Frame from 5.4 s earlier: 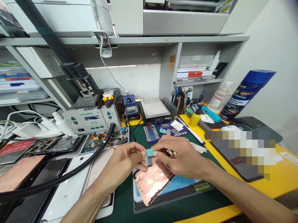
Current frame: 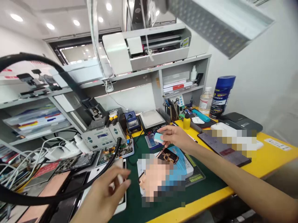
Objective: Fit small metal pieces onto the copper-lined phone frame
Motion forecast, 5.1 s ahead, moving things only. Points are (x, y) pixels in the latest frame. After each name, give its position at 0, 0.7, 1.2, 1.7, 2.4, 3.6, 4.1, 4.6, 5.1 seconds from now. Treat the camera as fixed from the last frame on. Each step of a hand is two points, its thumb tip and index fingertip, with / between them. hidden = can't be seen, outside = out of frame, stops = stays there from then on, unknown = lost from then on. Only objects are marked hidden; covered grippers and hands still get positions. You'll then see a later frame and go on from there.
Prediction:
small teal block: (159, 138) (161, 134) (159, 141) (157, 145) (158, 137) (155, 145) (155, 144) stops
small silver metal piece: hidden (143, 141) (155, 148) (156, 148) (149, 150) stops
right hand: (160, 138)/(158, 134) (164, 134)/(159, 132) (159, 136)/(158, 146) (157, 147)/(159, 147) (159, 139)/(156, 136) (158, 144)/(152, 142) (159, 144)/(151, 141) (159, 144)/(152, 141) (159, 142)/(153, 139)

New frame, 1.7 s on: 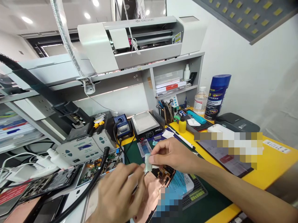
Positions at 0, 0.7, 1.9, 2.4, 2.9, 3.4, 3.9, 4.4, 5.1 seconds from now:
small teal block: (149, 160) (150, 150) (146, 159) (147, 158) (147, 157) (148, 155) (146, 160) (145, 164) (146, 160)
small silver metal piece: (148, 164) (139, 168) (141, 170) (140, 168) (140, 168) (141, 168) (141, 169) (141, 169) (139, 167)
left hand: (137, 179)/(143, 169) (138, 166)/(140, 169) (140, 168)/(141, 165) (140, 167)/(142, 166) (142, 167)/(141, 166) (143, 167)/(142, 166) (142, 167)/(142, 166) (141, 166)/(141, 165) (140, 165)/(140, 165)
right hand: (149, 163)/(152, 162) (150, 153)/(148, 148) (150, 158)/(142, 155) (151, 158)/(142, 154) (151, 158)/(143, 154) (151, 155)/(144, 151) (150, 158)/(142, 154) (151, 162)/(141, 161) (149, 162)/(141, 158)

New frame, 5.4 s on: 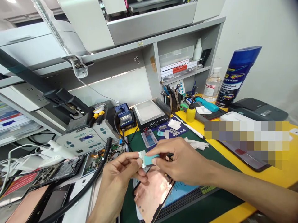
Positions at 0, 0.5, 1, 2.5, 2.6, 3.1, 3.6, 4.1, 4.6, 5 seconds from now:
small teal block: (151, 160) (152, 159) (154, 148) (152, 148) (152, 149) (151, 150) (154, 148) (151, 148) (151, 151) (151, 154)
small silver metal piece: (142, 159) (143, 159) (146, 160) (148, 165) (148, 165) (148, 164) (151, 161) (148, 159) (148, 161) (147, 163)
left hand: (144, 158)/(143, 157) (144, 158)/(144, 156) (147, 160)/(147, 156) (150, 163)/(148, 159) (150, 162)/(148, 157) (147, 162)/(146, 155) (150, 166)/(150, 162) (148, 162)/(149, 161) (148, 162)/(149, 162) (150, 163)/(150, 165)
right hand: (158, 158)/(146, 156) (156, 157)/(146, 155) (156, 149)/(148, 144) (154, 150)/(147, 143) (154, 150)/(147, 144) (152, 150)/(147, 143) (154, 150)/(149, 143) (155, 150)/(149, 143) (154, 153)/(147, 147) (154, 156)/(146, 151)

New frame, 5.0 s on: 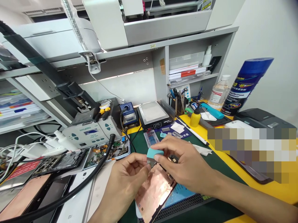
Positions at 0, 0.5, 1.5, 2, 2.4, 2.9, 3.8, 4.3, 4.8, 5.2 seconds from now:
small teal block: (155, 154) (154, 157) (161, 152) (161, 150) (162, 146) (159, 151) (159, 151) (158, 154) stops
small silver metal piece: (151, 162) (150, 164) (145, 159) (153, 161) stops
left hand: (154, 162)/(153, 165) (155, 164)/(154, 164) (135, 169)/(144, 164) (142, 170)/(147, 158) (152, 160)/(149, 168) (149, 160)/(151, 167) (150, 161)/(152, 166) (151, 161)/(153, 164) (152, 162)/(154, 167) (151, 160)/(152, 171)
right hand: (158, 155)/(151, 150) (158, 158)/(151, 153) (160, 146)/(159, 154) (158, 145)/(162, 148) (160, 144)/(160, 146) (159, 148)/(158, 152) (160, 152)/(158, 156) stops

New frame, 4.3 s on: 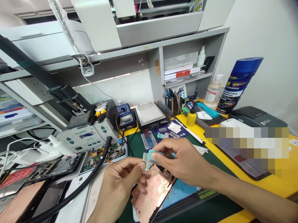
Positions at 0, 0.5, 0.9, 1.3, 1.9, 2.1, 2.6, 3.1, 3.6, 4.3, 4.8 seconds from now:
small teal block: (154, 155) (154, 157) (154, 156) (155, 157) (154, 158) (154, 156) (153, 160) (152, 163) (152, 164) (153, 162) (156, 152)
left hand: (147, 163)/(149, 166) (148, 164)/(150, 169) (147, 162)/(149, 172) (147, 163)/(149, 174) (147, 164)/(150, 171) (146, 163)/(150, 169) (146, 163)/(150, 168) (145, 163)/(150, 167) (145, 163)/(149, 168) (145, 163)/(149, 166) (146, 163)/(149, 170)
right hand: (154, 154)/(153, 159) (154, 155)/(155, 160) (155, 153)/(154, 159) (154, 154)/(154, 160) (154, 156)/(152, 162) (154, 154)/(151, 159) (153, 157)/(150, 162) (153, 160)/(150, 165) (155, 161)/(150, 166) (154, 159)/(151, 166) (156, 150)/(154, 153)

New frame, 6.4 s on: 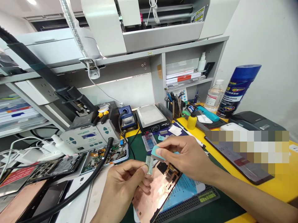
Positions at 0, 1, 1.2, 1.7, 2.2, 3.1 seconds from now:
small teal block: (158, 153) (159, 153) (159, 154) (159, 154) (162, 148) (159, 152)
small silver metal piece: (149, 164) (149, 164) (150, 165) (149, 163) (140, 162) (135, 167)
left hand: (150, 166)/(151, 175) (149, 165)/(150, 175) (150, 165)/(151, 172) (149, 165)/(152, 172) (140, 161)/(139, 171) (133, 165)/(133, 170)
right hand: (158, 151)/(155, 154) (159, 150)/(156, 154) (159, 152)/(155, 156) (158, 151)/(156, 155) (159, 144)/(159, 146) (155, 148)/(157, 151)

